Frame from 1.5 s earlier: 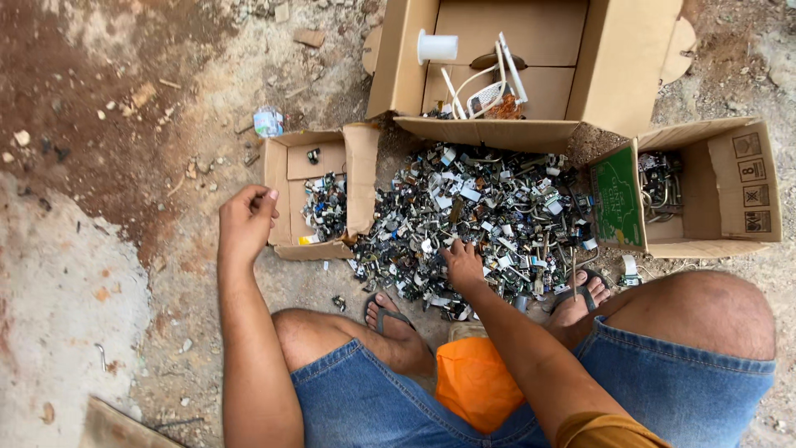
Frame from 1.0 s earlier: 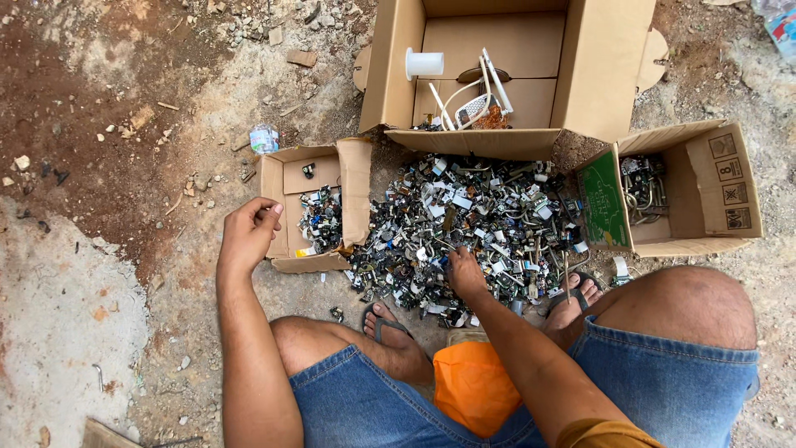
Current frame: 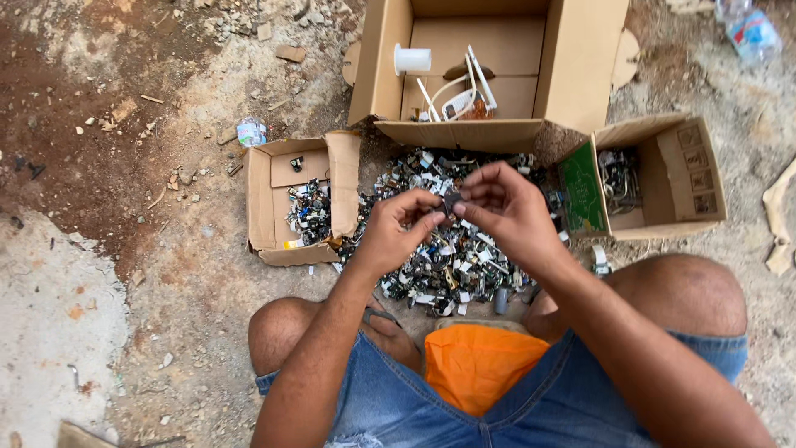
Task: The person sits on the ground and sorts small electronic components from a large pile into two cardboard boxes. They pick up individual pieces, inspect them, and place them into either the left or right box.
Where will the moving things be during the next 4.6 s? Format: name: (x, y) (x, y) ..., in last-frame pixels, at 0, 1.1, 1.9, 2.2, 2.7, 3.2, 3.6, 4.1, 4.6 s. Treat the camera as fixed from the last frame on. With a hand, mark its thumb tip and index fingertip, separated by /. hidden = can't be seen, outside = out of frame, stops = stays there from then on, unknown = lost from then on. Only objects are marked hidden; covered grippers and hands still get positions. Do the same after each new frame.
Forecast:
small gray square electronic component: (451, 202) (431, 106) (438, 120) (431, 123) (438, 121) (443, 120) (446, 118) (437, 129) (444, 130)
left hand: (443, 216)/(446, 209) (431, 203)/(436, 196) (430, 196)/(434, 190) (428, 195)/(430, 188) (426, 193)/(429, 182) (425, 192)/(428, 181) (427, 194)/(430, 183) (416, 181)/(421, 172) (431, 193)/(436, 185)
right hand: (457, 212)/(464, 185) (443, 196)/(439, 199) (448, 184)/(453, 182) (449, 184)/(452, 181) (448, 186)/(452, 184) (453, 182)/(455, 182) (453, 181)/(455, 181) (463, 170)/(466, 170) (448, 181)/(453, 174)

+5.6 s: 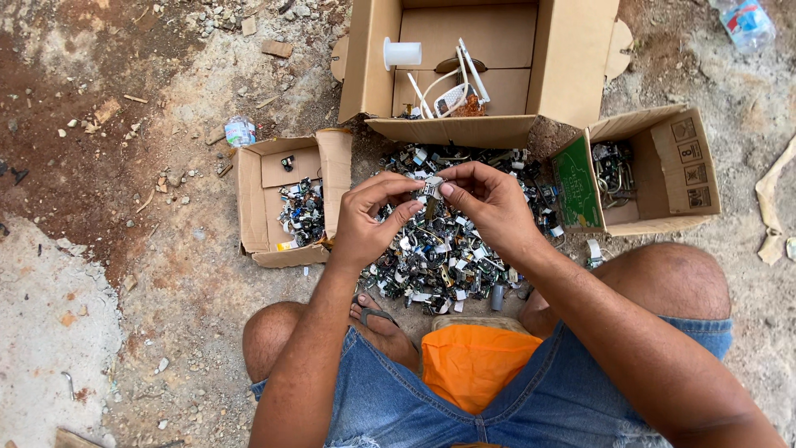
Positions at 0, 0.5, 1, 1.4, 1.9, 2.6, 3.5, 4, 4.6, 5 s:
small gray square electronic component: (432, 188) (326, 214) (333, 207) (326, 190) (318, 169) stops
small green and black circuit board: hidden hidden hidden hidden hidden (376, 233) (410, 208) (467, 210) (458, 205) (450, 214)
left hand: (422, 199)/(424, 185) (103, 241)/(119, 236) (61, 279)/(68, 278) (70, 270)/(80, 271) (95, 230)/(107, 234) (111, 220)/(124, 224) (293, 207)/(287, 210) (458, 234)/(456, 193) (453, 227)/(444, 191) (447, 234)/(439, 196)
right hand: (440, 184)/(438, 174) (316, 216)/(315, 209) (314, 212)/(312, 202) (382, 232)/(387, 219) (410, 244)/(399, 239) (378, 242)/(375, 229) (415, 227)/(415, 185) (475, 224)/(474, 190) (466, 217)/(462, 187) (454, 226)/(454, 193)

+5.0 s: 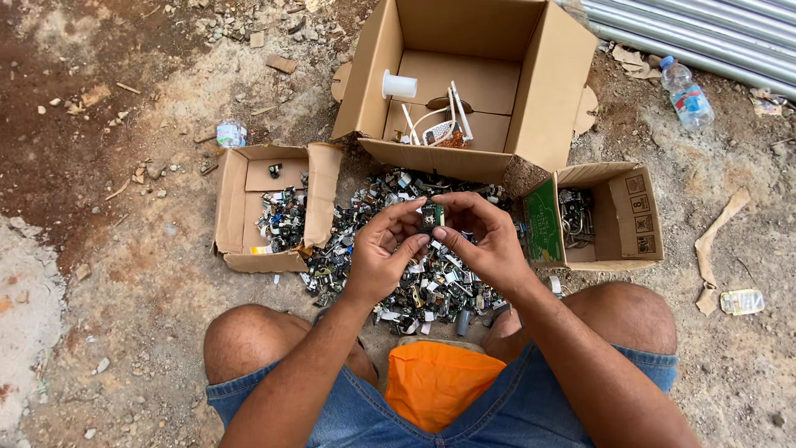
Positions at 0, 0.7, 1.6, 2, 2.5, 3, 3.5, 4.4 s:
small green and black circuit board: (432, 218) (424, 209) (426, 213) (425, 214) (420, 207) (415, 206) (426, 210) (645, 224)
left hand: (427, 236)/(424, 201) (418, 227)/(416, 192) (419, 227)/(420, 196) (423, 225)/(423, 195) (407, 216)/(409, 188) (406, 217)/(407, 188) (416, 224)/(413, 199) (453, 293)/(452, 289)
right hand: (435, 229)/(438, 200) (428, 225)/(431, 193) (426, 232)/(432, 199) (418, 228)/(426, 199) (415, 225)/(424, 188) (425, 216)/(427, 204) (443, 206)/(440, 197) (653, 230)/(653, 219)

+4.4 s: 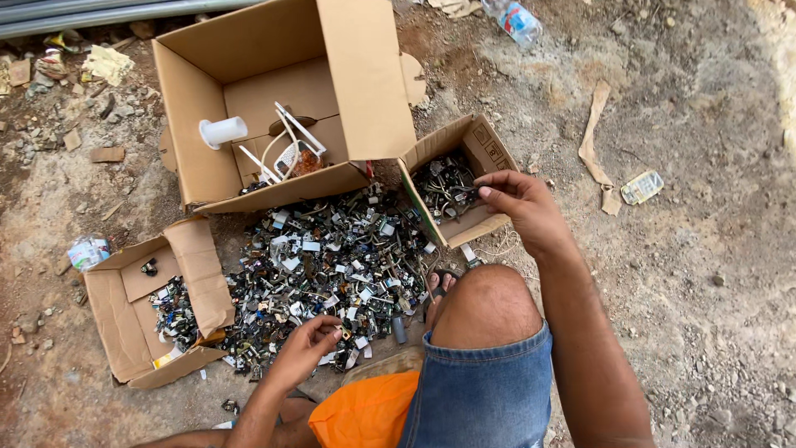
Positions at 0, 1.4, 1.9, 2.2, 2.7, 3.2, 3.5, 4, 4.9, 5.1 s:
small circuit board with white wire: hidden hidden hidden hidden hidden hidden hidden (361, 275) (204, 262) (208, 284)
left hand: (340, 333)/(343, 325) (235, 302)/(243, 283) (190, 303)/(197, 292) (157, 298)/(167, 287) (183, 288)/(192, 280) (196, 284)/(205, 276) (198, 283)/(208, 277) (200, 283)/(208, 276) (197, 285)/(185, 268) (208, 292)/(208, 278)
right hand: (480, 194)/(476, 183) (338, 216)/(335, 204) (291, 307)/(288, 292) (368, 280)/(359, 273) (363, 276)/(351, 271) (376, 289)/(358, 272) (378, 291)/(362, 281) (372, 288)/(367, 285) (212, 265)/(210, 247) (209, 295)/(203, 268)

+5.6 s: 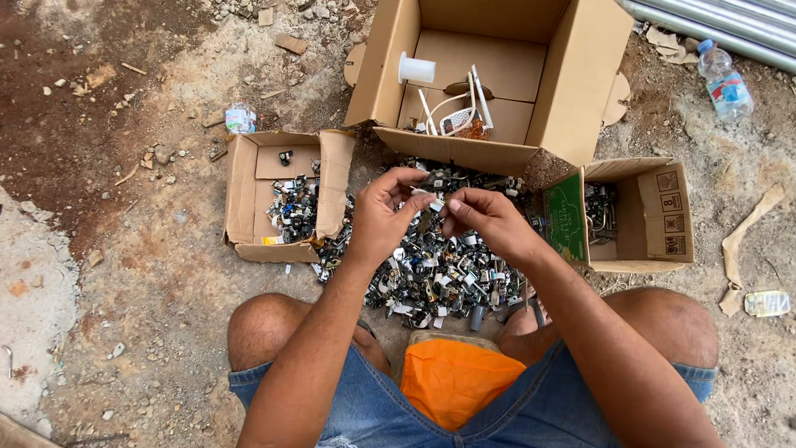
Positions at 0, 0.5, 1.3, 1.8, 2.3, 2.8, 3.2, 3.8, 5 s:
small circuit board with white wire: (432, 199) (431, 195) (437, 195) (449, 193) (444, 191) (440, 183) (448, 191) stops
left hand: (432, 195)/(427, 177) (432, 195)/(425, 177) (433, 193)/(423, 177) (441, 202)/(442, 188) (423, 188)/(433, 174) (426, 192)/(424, 174) (434, 196)/(432, 179) stops
right hand: (451, 203)/(441, 215) (440, 202)/(435, 209) (453, 198)/(445, 200) (465, 194)/(461, 179) (461, 195)/(457, 192) (457, 201)/(455, 187) (453, 201)/(458, 183) (453, 197)/(454, 183) (453, 198)/(453, 175)

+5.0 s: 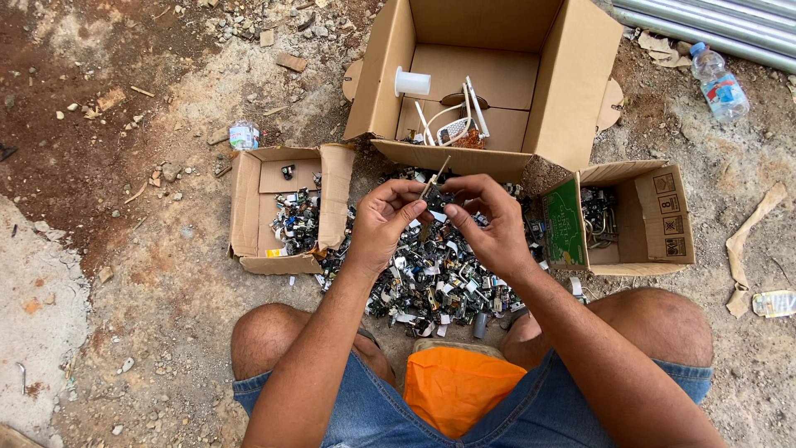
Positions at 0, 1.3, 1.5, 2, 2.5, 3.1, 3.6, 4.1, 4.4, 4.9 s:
small circuit board with white wire: (438, 197) (423, 206) (436, 206) (621, 198) (664, 204) (614, 221) hidden hidden hidden hidden
left hand: (426, 202)/(425, 187) (417, 208)/(425, 202) (424, 208)/(429, 198) (477, 255)/(480, 238) (489, 285)/(486, 275) (468, 280)/(465, 274) (471, 250)/(474, 246) (427, 245)/(436, 237) (400, 227)/(399, 215) (413, 228)/(410, 211)
right hand: (446, 204)/(445, 182) (441, 204)/(441, 202) (452, 206)/(453, 205) (657, 187)/(659, 185) (698, 207)/(694, 208) (625, 217)/(625, 211) (618, 205)/(613, 192) (486, 239)/(484, 235) (420, 285)/(420, 276) (487, 274)/(493, 265)

